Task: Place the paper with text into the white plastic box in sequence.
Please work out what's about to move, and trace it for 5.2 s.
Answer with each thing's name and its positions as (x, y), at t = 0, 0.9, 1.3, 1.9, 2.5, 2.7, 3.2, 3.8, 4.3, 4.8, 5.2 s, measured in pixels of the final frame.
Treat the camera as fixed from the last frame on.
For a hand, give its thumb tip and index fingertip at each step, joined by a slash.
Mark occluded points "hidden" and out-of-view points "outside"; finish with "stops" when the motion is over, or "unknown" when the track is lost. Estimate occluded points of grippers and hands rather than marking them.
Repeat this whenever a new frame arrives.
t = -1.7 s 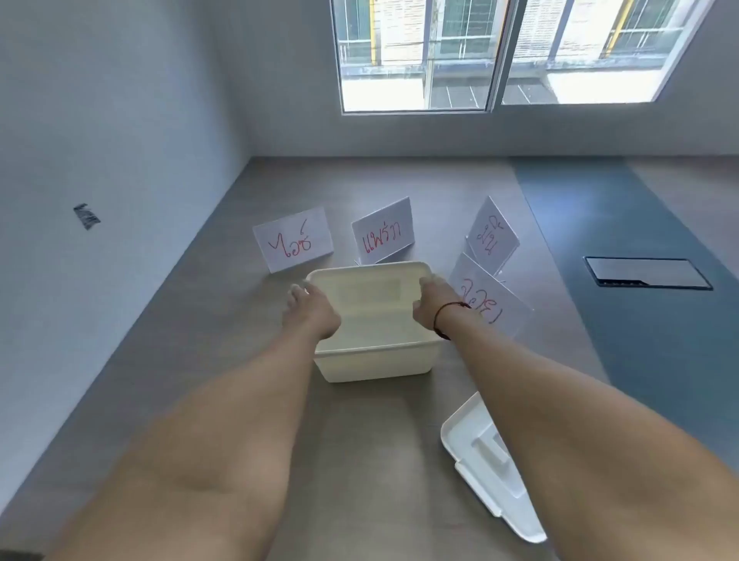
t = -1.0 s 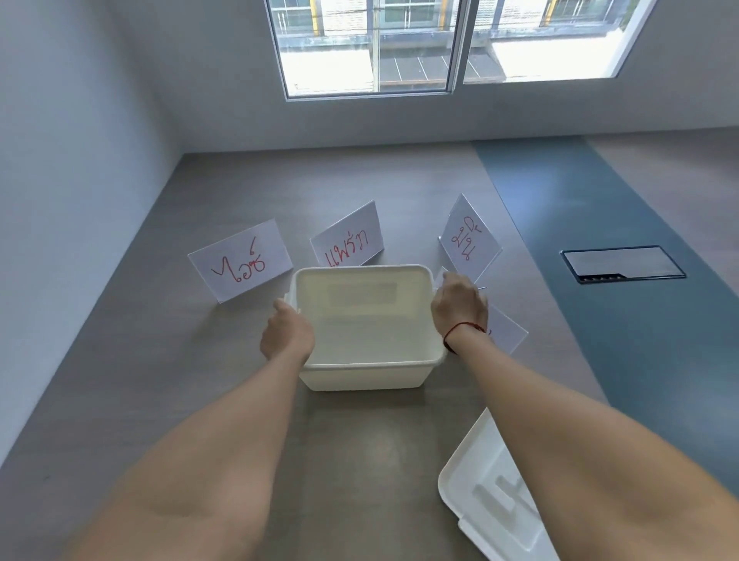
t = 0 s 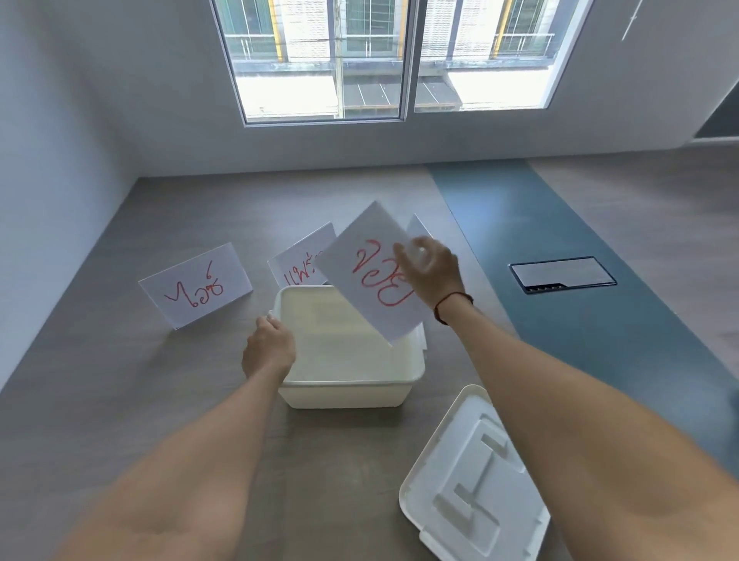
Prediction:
white plastic box: (346, 348) (369, 328) (380, 309) (380, 311) (378, 316) (377, 318) (371, 313) (363, 308) (366, 308) (369, 310) (340, 307)
paper card with red text จอย: (379, 273) (375, 333) stops
paper card with red text มิ้น: (418, 229) (418, 229) (417, 239) (419, 237) (410, 245) (389, 287) (363, 292) stops
paper card with red text แพรวา: (303, 260) (303, 260) (303, 260) (303, 260) (303, 260) (303, 260) (303, 260) (312, 247) (315, 205) (375, 274) (343, 276)
left hand: (266, 315)/(265, 326) (291, 292)/(293, 306) (306, 273)/(305, 286) (310, 270)/(309, 287) (311, 274)/(308, 283) (309, 274)/(307, 282) (300, 276)/(298, 293) (292, 253)/(290, 251) (294, 188)/(282, 201) (361, 264)/(350, 268) (322, 278)/(319, 289)
right hand: (398, 243)/(406, 246) (403, 270)/(401, 269) (430, 249)/(441, 242) (450, 256)/(449, 253) (452, 232)/(444, 237) (419, 267)/(413, 270) (384, 267)/(388, 273) (360, 257)/(364, 259) (432, 272)/(413, 255) (437, 283)/(423, 265) (409, 267)/(393, 268)

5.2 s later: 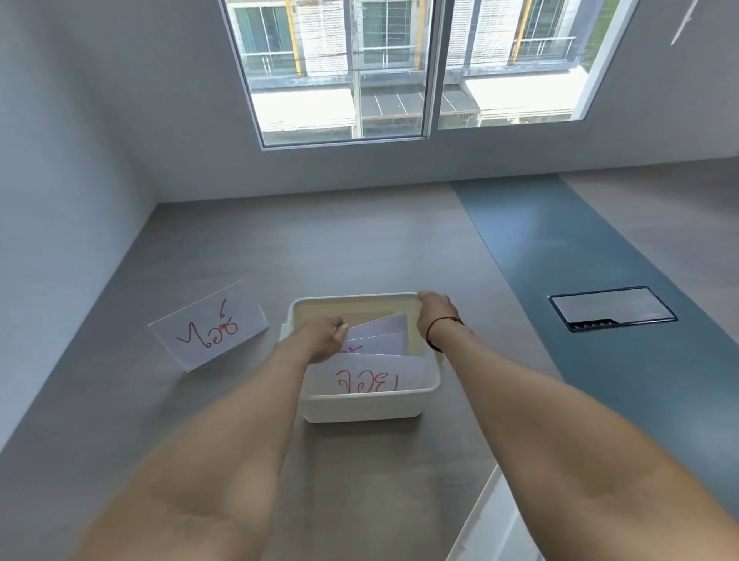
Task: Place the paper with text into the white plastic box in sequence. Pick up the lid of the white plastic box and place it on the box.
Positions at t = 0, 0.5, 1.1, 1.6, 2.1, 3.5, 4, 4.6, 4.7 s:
white plastic box: (363, 356) (323, 360) (321, 359) (326, 368) (332, 374) (330, 372) (331, 340) (331, 352) (329, 360)
paper card with red text แพรวา: (367, 329) (340, 318) stops
paper card with red text ไอซ์: (210, 326) (196, 325) (228, 323) (269, 268) (319, 297) (331, 310) stops
left hand: (342, 323)/(340, 334) (239, 288)/(234, 294) (217, 305)/(216, 305) (261, 241)/(250, 247) (319, 269)/(305, 270) (257, 365)/(247, 348) (261, 337)/(253, 327) (359, 361)/(335, 359) (397, 391)/(369, 381)
right hand: (440, 313)/(422, 312) (305, 304)/(316, 302) (311, 298)/(312, 303) (392, 325)/(372, 303) (400, 324)/(376, 309) (397, 352)/(406, 338) (392, 314)/(397, 295) (480, 371)/(487, 365) (520, 411)/(524, 401)

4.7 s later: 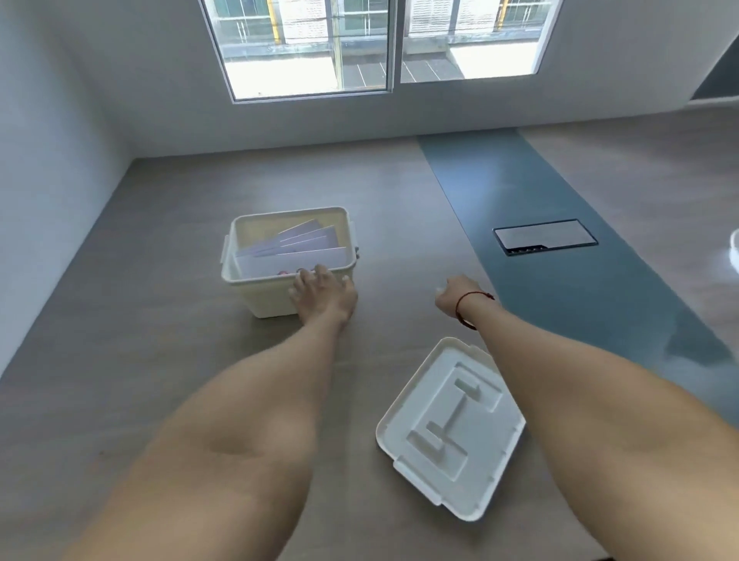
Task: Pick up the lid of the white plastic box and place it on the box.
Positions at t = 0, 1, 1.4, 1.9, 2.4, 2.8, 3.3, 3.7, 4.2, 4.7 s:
white plastic lid with handle: (451, 426) (402, 398) (415, 346) (441, 300) (349, 240) (297, 236) (304, 259) stops
left hand: (344, 280)/(323, 278) (361, 376)/(320, 385) (337, 296)/(350, 321) (391, 292)/(382, 293) (273, 216)/(267, 229) (220, 214)/(223, 230) (232, 234)/(223, 256) (232, 233)/(224, 258) (234, 231)/(219, 260) (227, 229)/(220, 227)
right hand: (440, 291)/(448, 289) (457, 373)/(475, 365) (518, 310)/(492, 327) (509, 303)/(506, 301) (411, 224)/(418, 234) (339, 213)/(350, 219) (340, 220)/(354, 236) (342, 215)/(351, 239) (337, 216)/(346, 236) (346, 213)/(352, 225)

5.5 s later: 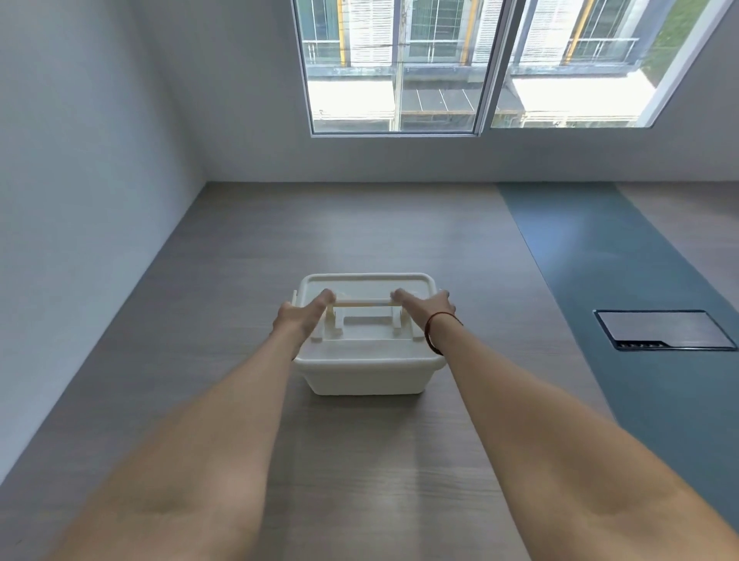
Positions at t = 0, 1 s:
white plastic box: (368, 354) (374, 308)
white plastic lid with handle: (367, 319) (376, 274)
left hand: (332, 295)/(289, 303) (354, 277)/(301, 261)
right hand: (395, 294)/(442, 293) (401, 273)/(451, 259)

